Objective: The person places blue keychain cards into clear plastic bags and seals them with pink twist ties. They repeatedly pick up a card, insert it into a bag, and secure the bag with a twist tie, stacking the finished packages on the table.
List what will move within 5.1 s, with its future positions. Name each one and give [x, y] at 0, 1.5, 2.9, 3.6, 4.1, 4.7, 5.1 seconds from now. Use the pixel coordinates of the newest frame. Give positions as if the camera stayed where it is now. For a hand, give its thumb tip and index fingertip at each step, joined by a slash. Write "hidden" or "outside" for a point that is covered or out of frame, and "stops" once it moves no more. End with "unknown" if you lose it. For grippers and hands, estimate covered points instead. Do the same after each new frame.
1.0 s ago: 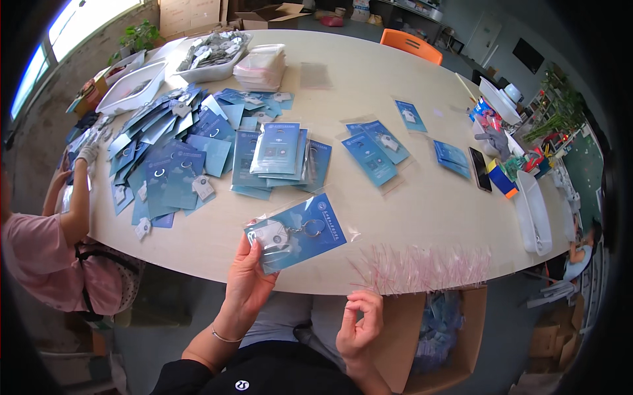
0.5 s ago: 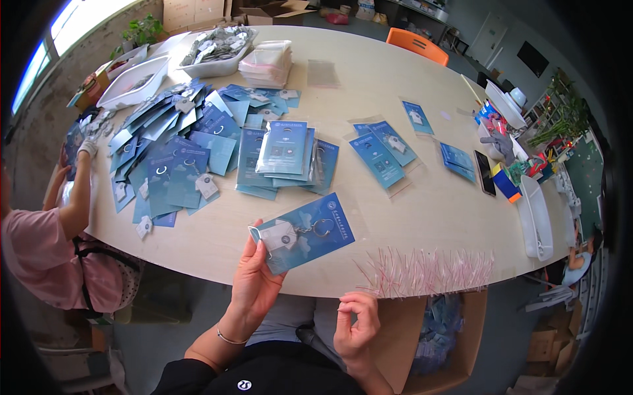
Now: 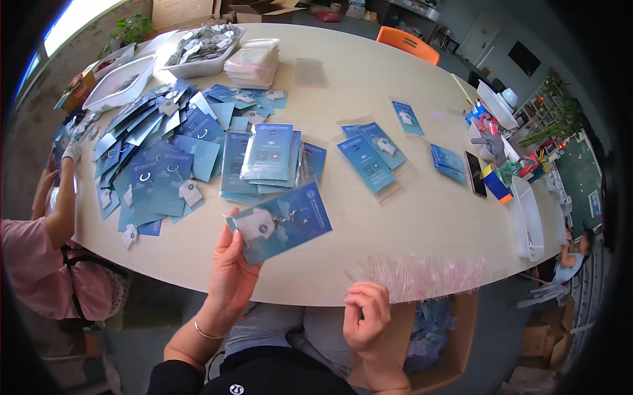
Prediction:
blue keychain card in clear plastic bag: [281, 223] [291, 256] [286, 247] [288, 254] [295, 263] stops
thin pink and clear plastic strip: hidden [311, 300] [487, 276] hidden hidden hidden hidden
left hand: [233, 229]/[234, 202] [309, 297]/[325, 265] [295, 292]/[317, 258] [298, 300]/[320, 261] [262, 315]/[270, 296] [270, 300]/[263, 295] [270, 295]/[265, 295]
right hand: [351, 295]/[351, 294] [314, 305]/[319, 298] [485, 280]/[483, 283] [386, 293]/[389, 279] [313, 312]/[311, 304] [313, 300]/[322, 302] [314, 299]/[324, 302]

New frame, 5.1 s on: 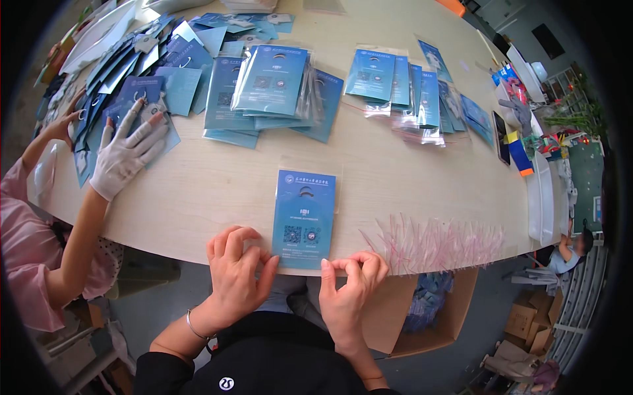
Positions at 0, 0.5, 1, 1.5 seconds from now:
blue keychain card in clear plastic bag: [304, 220] [304, 220] [299, 220] [257, 77]
left hand: [269, 260]/[264, 261] [270, 260]/[263, 259] [300, 281]/[323, 255] [263, 152]/[291, 134]
right hand: [321, 263]/[333, 267] [321, 265]/[334, 267] [328, 260]/[338, 259] [361, 156]/[371, 144]

